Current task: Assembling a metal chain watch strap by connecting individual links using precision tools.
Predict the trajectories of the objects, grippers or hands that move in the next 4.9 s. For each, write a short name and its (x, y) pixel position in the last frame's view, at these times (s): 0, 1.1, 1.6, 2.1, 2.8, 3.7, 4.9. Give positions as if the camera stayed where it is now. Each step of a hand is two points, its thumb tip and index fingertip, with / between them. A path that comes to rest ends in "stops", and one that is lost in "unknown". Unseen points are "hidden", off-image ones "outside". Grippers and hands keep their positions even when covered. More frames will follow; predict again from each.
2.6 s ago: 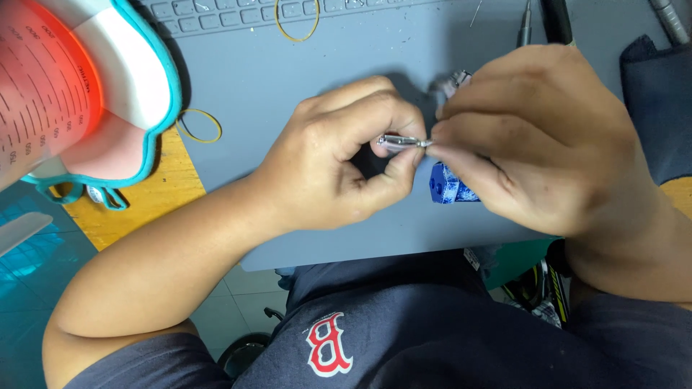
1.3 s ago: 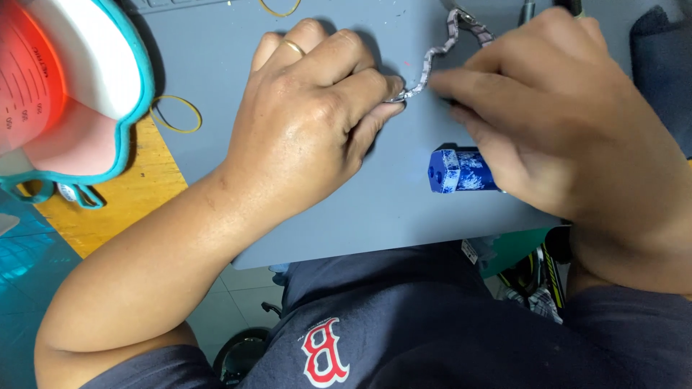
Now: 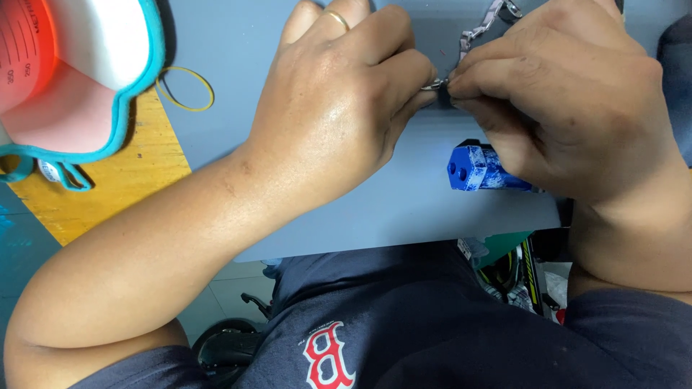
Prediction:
pink and silver link watch: (467, 41) (479, 43) (487, 40) (464, 76) (469, 79) (489, 25) (499, 17)
gray precision screwdriver: (584, 2) (584, 2) (584, 2) (584, 2) (584, 2) (560, 101) hidden
pink-bristled brush with black handle: (621, 18) (621, 18) (621, 18) (609, 81) hidden hidden (675, 40)
left hand: (431, 76)/(386, 92) (442, 82)/(399, 97) (449, 96)/(412, 94) (432, 89)/(428, 87) (431, 96)/(430, 90) (424, 76)/(408, 72) (439, 56)/(411, 81)
right hand: (465, 68)/(458, 91) (465, 68)/(460, 101) (603, 64)/(606, 44) (610, 98)/(628, 85) (617, 99)/(622, 107) (580, 57)/(583, 26) (483, 71)/(451, 78)

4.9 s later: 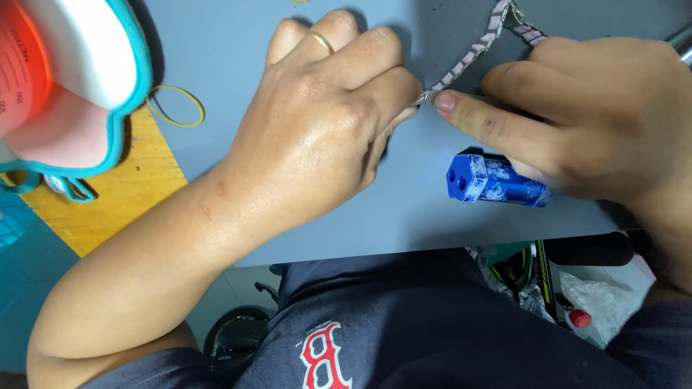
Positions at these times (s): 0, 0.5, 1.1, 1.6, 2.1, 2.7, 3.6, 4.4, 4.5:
pink and silver link watch: (481, 45) (485, 35) (477, 35) (480, 38) (485, 49) (458, 78) (436, 73) (433, 79) (435, 79)
blue hexagonal metal block: (500, 180) (500, 180) (500, 180) (500, 180) (500, 180) (500, 180) (460, 115) (490, 110) (522, 125)
metal tweezers: hidden (466, 89) (460, 91) (462, 94) (463, 99) (599, 62) stops
left hand: (421, 83)/(393, 108) (387, 66)/(391, 102) (385, 70)/(386, 108) (380, 69)/(390, 104) (399, 80)/(399, 112) (415, 104)/(380, 118) (373, 101)/(355, 127) (352, 102)/(344, 125) (351, 97)/(344, 124)
right hand: (472, 92)/(439, 98) (470, 96)/(451, 101) (470, 105)/(442, 106) (474, 103)/(446, 107) (462, 110)/(469, 120) (510, 200)/(551, 117) (455, 150)/(476, 68) (483, 148)/(510, 67) (497, 159)/(541, 86)

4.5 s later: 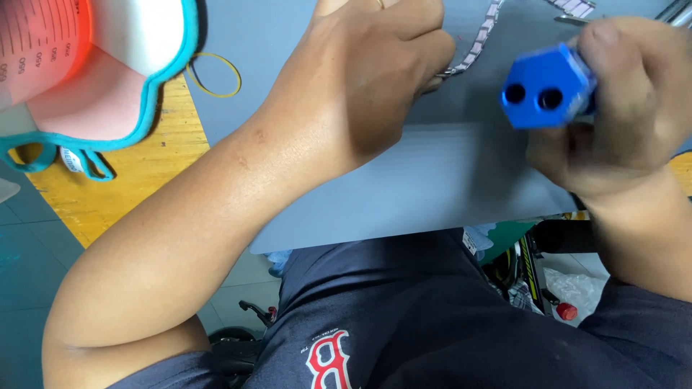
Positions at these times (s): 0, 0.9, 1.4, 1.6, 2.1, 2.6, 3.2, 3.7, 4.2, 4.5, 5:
pink and silver link watch: (486, 32) (483, 25) (484, 25) (485, 27) (478, 30) (491, 20) (487, 18) (490, 16) stops
blue hexagonal metal block: (549, 86) (492, 77) (488, 79) (488, 81) (511, 86) (504, 79) (497, 92) (500, 93) (500, 89) (502, 90) (499, 85)
left hand: (398, 59)/(397, 81) (384, 64)/(392, 81) (382, 72)/(393, 81) (383, 73)/(393, 82) (377, 79)/(392, 81) (394, 71)/(396, 76) (405, 61)/(396, 77) (401, 62)/(400, 74) (402, 61)/(395, 73) (413, 61)/(401, 72) (407, 54)/(401, 75)
right hand: (529, 118)/(570, 46) (484, 102)/(504, 30) (480, 99)/(494, 37) (482, 100)/(496, 40) (500, 107)/(525, 46) (499, 108)/(520, 44) (482, 113)/(493, 44) (478, 112)/(492, 38) (488, 123)/(518, 43) (470, 113)/(494, 32) (495, 116)/(520, 35)

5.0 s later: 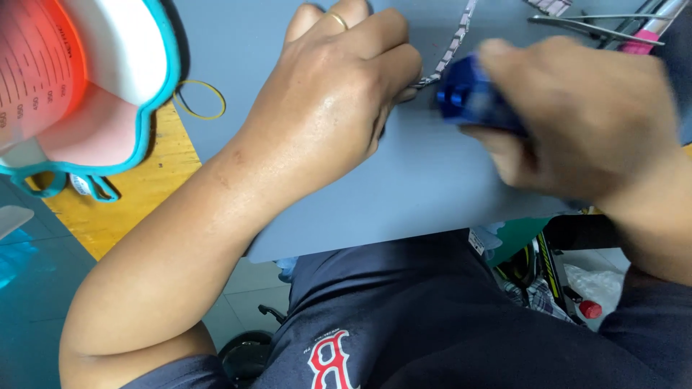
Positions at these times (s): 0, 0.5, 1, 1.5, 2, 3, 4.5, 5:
pink and silver link watch: (461, 35) (470, 27) (492, 37) (479, 77) (499, 71) (512, 59) (507, 9) (530, 18)
blue hexagonal metal block: (478, 95) (458, 93) (481, 122) (491, 128) stops
left hand: (382, 73)/(376, 94) (417, 76)/(392, 83) (442, 63)/(444, 77) (469, 62)/(457, 81) (483, 71)/(487, 81) (482, 78)/(489, 86) (415, 67)/outside outside
right hand: (478, 124)/(495, 45) (443, 118)/(467, 47) (462, 155)/(477, 84) (475, 80)/(478, 55) (476, 80)/(491, 63) (489, 85)/(505, 75) outside (617, 72)/(604, 59)

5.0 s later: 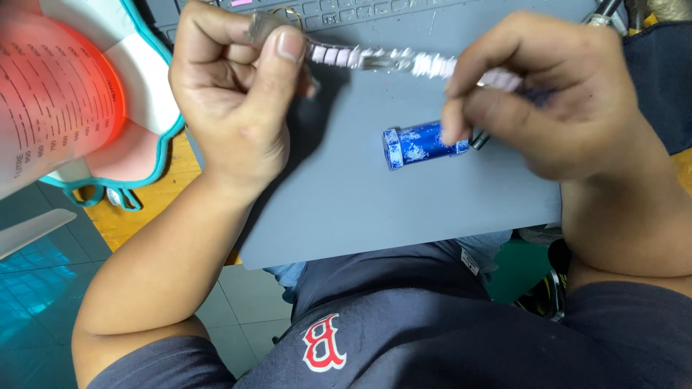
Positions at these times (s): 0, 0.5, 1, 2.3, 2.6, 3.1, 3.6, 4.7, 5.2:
pink and silver link watch: (384, 61) (384, 99) (416, 93) (401, 81) (399, 86) (393, 89) (393, 99) (355, 52) (332, 26)
blue hexagonal metal block: (426, 143) (426, 143) (426, 143) (426, 143) (426, 143) (426, 143) (426, 143) (430, 151) (610, 49)
left hand: (290, 37)/(258, 44) (353, 82)/(329, 77) (364, 94)/(327, 78) (384, 104)/(389, 84) (390, 101)/(393, 85) (386, 106)/(390, 86) (396, 121)/(397, 93) (332, 80)/(333, 76) (302, 50)/(304, 36)
right hand: (459, 93)/(452, 85) (448, 127)/(391, 105) (515, 59)/(484, 50) (419, 90)/(414, 95) (416, 92)/(413, 107) (408, 94)/(406, 104) (398, 113)/(404, 107) (433, 162)/(448, 138) (589, 88)/(638, 35)

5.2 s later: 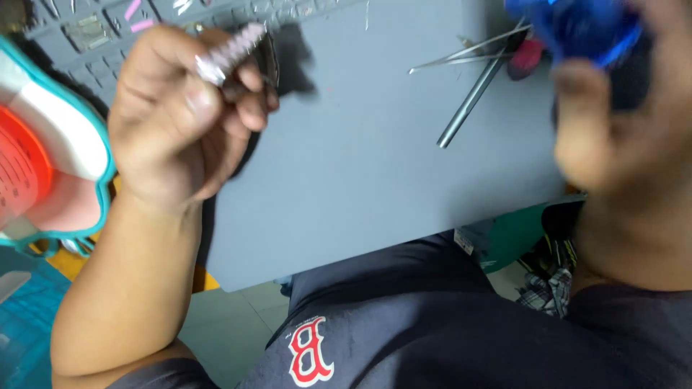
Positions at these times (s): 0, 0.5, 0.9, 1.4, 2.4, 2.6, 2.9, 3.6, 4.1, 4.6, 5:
pink and silver link watch: (236, 54) (307, 152) (374, 77) (403, 71) (342, 154) (334, 154) (331, 165) (311, 134) (311, 143) (325, 149) (331, 150)
blue hexagonal metal block: (578, 27) (518, 28) (464, 29) (390, 31) stops
left hand: (205, 90)/(205, 72) (297, 183)/(296, 159) (314, 116)/(337, 87) (345, 131)/(352, 92) (312, 129)/(327, 95) (294, 135)/(315, 108) (287, 153)/(304, 130) (274, 115)/(295, 91) (297, 134)/(315, 111) (320, 157)/(319, 138) (336, 172)/(333, 125)
right hand: (559, 74)/(612, 6) (349, 159)/(339, 108) (429, 20)/(420, 64) outside/(441, 27) (370, 177)/(336, 172) (374, 186)/(347, 168) (395, 230)/(361, 180) (339, 199)/(330, 174) (336, 221)/(333, 186) (339, 185)/(349, 151) (332, 164)/(339, 134)

